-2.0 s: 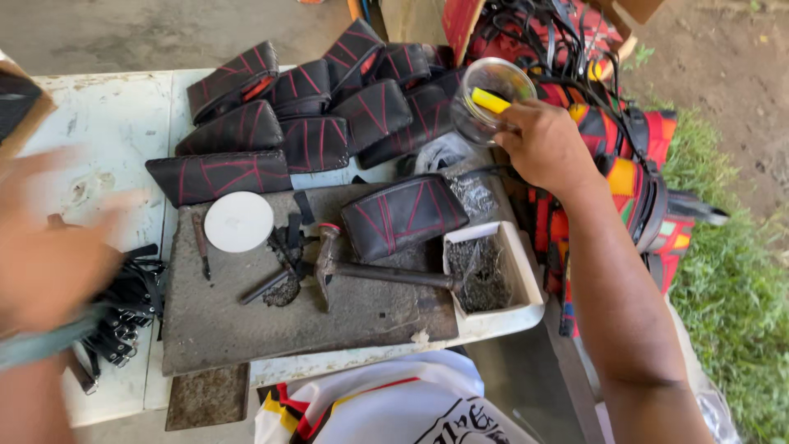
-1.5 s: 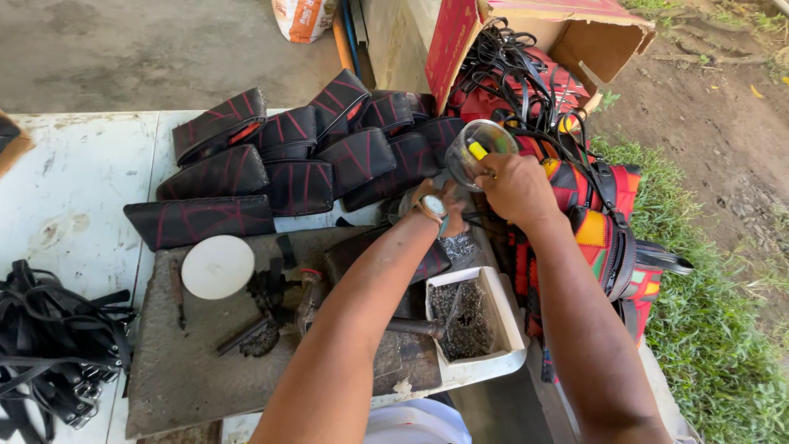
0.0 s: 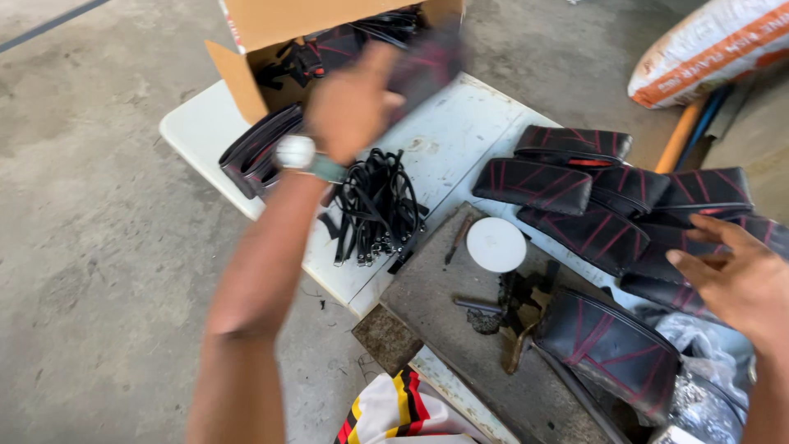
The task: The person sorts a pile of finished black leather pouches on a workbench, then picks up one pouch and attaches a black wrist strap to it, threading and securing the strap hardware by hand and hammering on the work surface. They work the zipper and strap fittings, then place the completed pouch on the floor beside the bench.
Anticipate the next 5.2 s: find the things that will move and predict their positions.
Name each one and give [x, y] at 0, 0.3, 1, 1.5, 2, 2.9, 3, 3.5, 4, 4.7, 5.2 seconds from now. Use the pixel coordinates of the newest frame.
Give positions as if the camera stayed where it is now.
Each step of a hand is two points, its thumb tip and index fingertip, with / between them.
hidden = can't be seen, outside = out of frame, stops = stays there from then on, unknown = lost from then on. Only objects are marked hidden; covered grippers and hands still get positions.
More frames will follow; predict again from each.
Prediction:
black red-stitched pouch: [422, 72] [299, 127] [284, 146] stops
black red-stitched pouch: [533, 185] [533, 185] [533, 185] [536, 188] [453, 115] [410, 134] stops
black red-stitched pouch: [573, 146] [573, 146] [573, 146] [575, 147] [480, 86] [437, 95] stops
black red-stitched pouch: [629, 189] [629, 189] [629, 189] [629, 189] [629, 189] [599, 180] [597, 180] [561, 134] [449, 110] stops
black red-stitched pouch: [586, 234] [586, 234] [586, 234] [586, 234] [586, 234] [589, 231] [584, 230] [538, 155] [446, 149] [446, 149] hidden
black red-stitched pouch: [703, 191] [703, 191] [703, 191] [703, 191] [703, 191] [703, 191] [703, 191] [703, 191] [703, 191] [624, 120] [498, 124]
black red-stitched pouch: [672, 253] [672, 253] [672, 253] [672, 253] [672, 253] [672, 253] [672, 253] [672, 253] [672, 253] [613, 161] [457, 163]
left hand: [397, 103]/[381, 61] [297, 129]/[274, 112] [632, 192]/[619, 113] [546, 230]/[570, 177] [459, 130]/[446, 92] [575, 258]/[605, 226] [587, 257]/[619, 226] [523, 192]/[532, 144] [526, 227]/[525, 179] [600, 208]/[606, 166] [451, 182]/[415, 154]
right hand: [672, 255]/[699, 226] [636, 242]/[658, 207] [642, 209]/[678, 205] [595, 140]/[639, 117] [491, 75]/[529, 44] [616, 173]/[666, 157] [609, 175]/[656, 163] [556, 97]/[566, 103] [687, 143]/[737, 124] [610, 112]/[635, 105] [579, 177]/[587, 169]

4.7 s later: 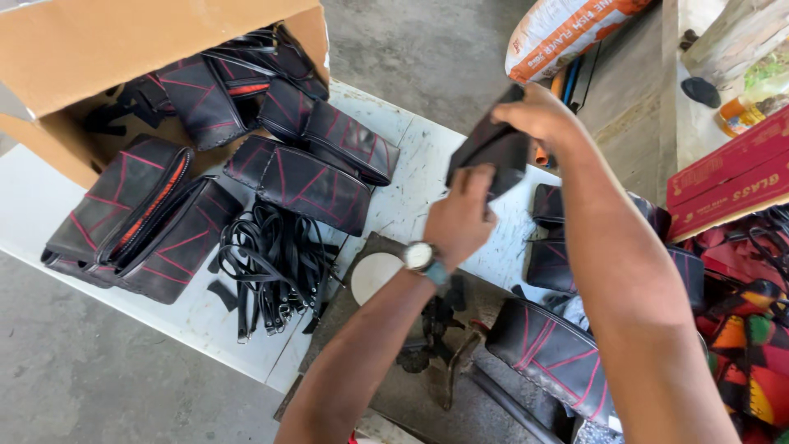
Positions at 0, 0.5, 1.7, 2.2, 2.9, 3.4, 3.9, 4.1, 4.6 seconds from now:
black pouch with wrist strap: [552, 355] [552, 355] [552, 355] [552, 355] [552, 355] [552, 355] [552, 355] [549, 327] [598, 298]
black red-stitched pouch: [493, 123] [371, 142] stops
black red-stitched pouch: [491, 164] [337, 189] [308, 184] [308, 184] [308, 184] hidden hidden hidden hidden
black red-stitched pouch: [552, 265] hidden [416, 211] stops
black red-stitched pouch: [651, 216] [651, 216] [651, 216] [651, 216] [619, 175] [241, 113] [304, 181] stops
black red-stitched pouch: [684, 277] [684, 277] [684, 277] [641, 263] [615, 243] [313, 174] [349, 209] stops
left hand: [488, 211]/[486, 169] [334, 212]/[285, 188] [399, 216]/[358, 161] [616, 160]/[575, 126] [608, 156]/[563, 116] [231, 117]/[156, 82] [277, 225]/[235, 203] [426, 304]/[395, 258] [581, 277]/[567, 238]
right hand: [481, 113]/[503, 102] [468, 177]/[474, 167] [446, 140]/[457, 118] [643, 299]/[677, 241] [626, 277]/[624, 204] [354, 186]/[324, 140] [540, 355]/[546, 298] [561, 357]/[572, 333] [621, 386]/[674, 315]

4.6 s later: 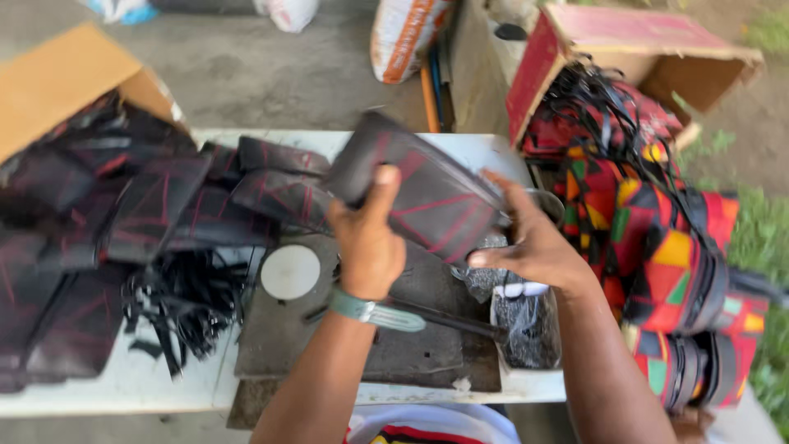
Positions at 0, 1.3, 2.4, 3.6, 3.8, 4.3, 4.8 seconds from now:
black pouch with wrist strap: [414, 187] [306, 228] [287, 220] [265, 201] [323, 198] [472, 70] [484, 151]
left hand: [387, 174]/[374, 153] [258, 220]/[258, 193] [235, 212]/[237, 182] [226, 178]/[232, 151] [293, 177]/[293, 156] [331, 173]/[318, 157] [347, 328]/[339, 324]
right hand: [475, 251]/[486, 179] [517, 243]/[516, 225] [515, 264]/[526, 274] [414, 334]/[414, 367] [432, 317]/[423, 295] [475, 90]/[505, 46] [482, 163]/[511, 126]

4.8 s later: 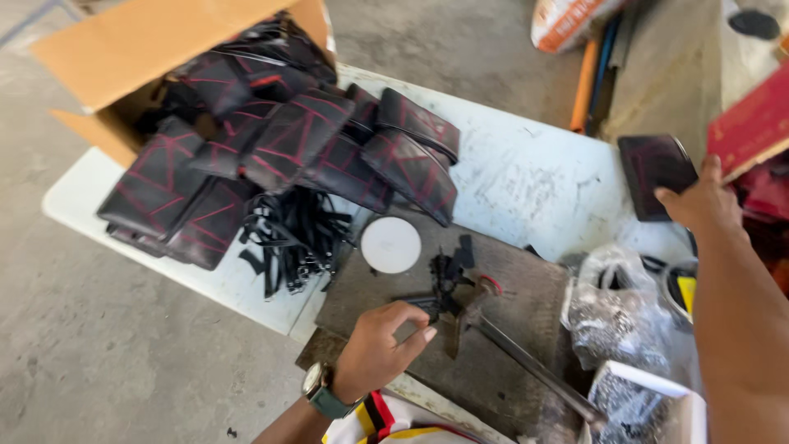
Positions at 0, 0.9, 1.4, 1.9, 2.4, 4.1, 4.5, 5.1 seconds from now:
black red-stitched pouch: [408, 174] [408, 178] [525, 248] outside [295, 321] hidden outside outside
left hand: [429, 332]/[422, 323] [453, 142]/[456, 140] [437, 174]/[438, 154] [364, 301]/[350, 263] [295, 285]/[242, 239] unknown
right hand: [646, 190]/[712, 156] [437, 221]/[441, 154] [558, 273]/[572, 182] [409, 385]/[452, 306] [449, 339]/[454, 297] [438, 338]/[444, 312] [576, 438]/[593, 397] outside

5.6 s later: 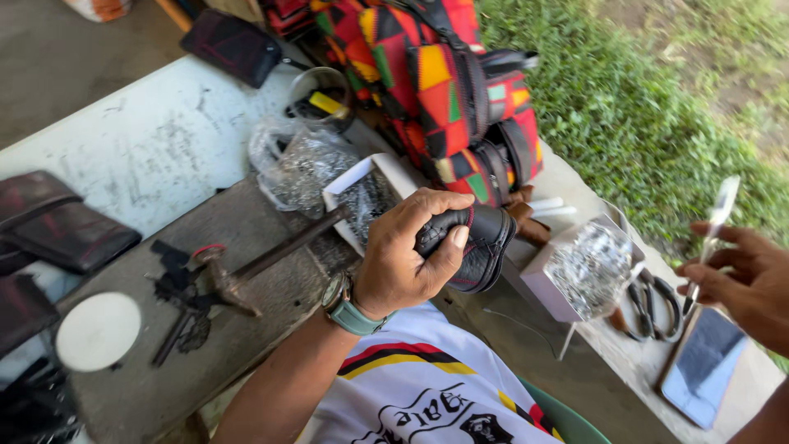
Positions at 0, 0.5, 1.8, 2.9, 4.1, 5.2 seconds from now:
black red-stitched pouch: [469, 244] [180, 180] [86, 405] [177, 265] [219, 236] [200, 231]
clear white pen: [710, 241] [288, 110] [188, 303] [237, 146] [270, 180] [327, 158]
small gray template with holes: hidden hidden hidden [223, 170] [239, 233] [204, 242]
left hand: [463, 226]/[464, 196] [147, 177]/[107, 155] outside/[68, 423] [142, 320]/[164, 339] [180, 238]/[217, 239] [197, 234]/[198, 250]
right hand: [686, 263]/[686, 228] [267, 177]/[261, 163] [218, 312]/[204, 281] [232, 182]/[238, 172] [253, 236]/[269, 205] [307, 151]/[286, 171]

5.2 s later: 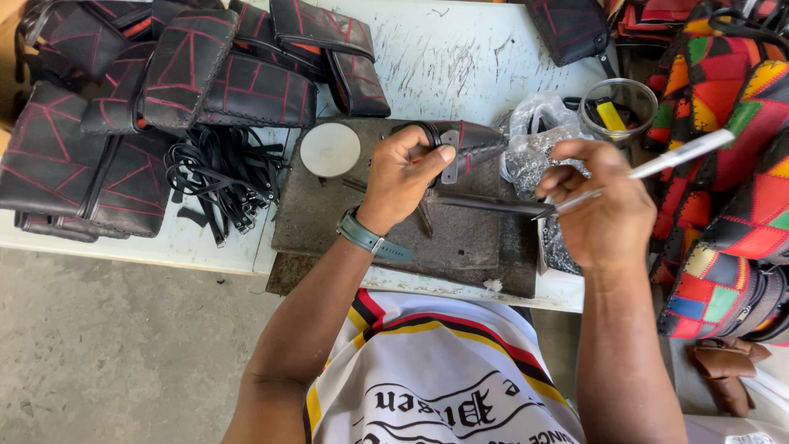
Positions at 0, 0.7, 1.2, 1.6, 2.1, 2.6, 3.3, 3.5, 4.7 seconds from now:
black red-stitched pouch: [454, 148] [465, 147] [443, 152] [446, 159] [446, 156] [452, 145] [461, 145] [463, 147] [442, 166]
clear white pen: [641, 170] [518, 183] [584, 192] [571, 207] [580, 199] [607, 220] [581, 233] [582, 234] [564, 191]
small gray template with holes: [449, 158] [457, 157] [461, 174] [469, 176] [472, 171] hidden hidden hidden hidden
left hand: [451, 149]/[438, 161] [455, 156]/[453, 157] [461, 166]/[442, 177] [473, 175]/[464, 179] [475, 170]/[463, 176] [472, 149]/[459, 155] [484, 147]/[474, 146] [483, 149]/[475, 146] [462, 181]/[462, 177]
right hand: [611, 151]/[568, 154] [466, 180]/[468, 193] [503, 180]/[519, 174] [494, 178]/[507, 177] [492, 170]/[507, 170] [506, 193]/[530, 187] [499, 195]/[518, 193] [501, 198]/[517, 197] [482, 175]/[498, 169]

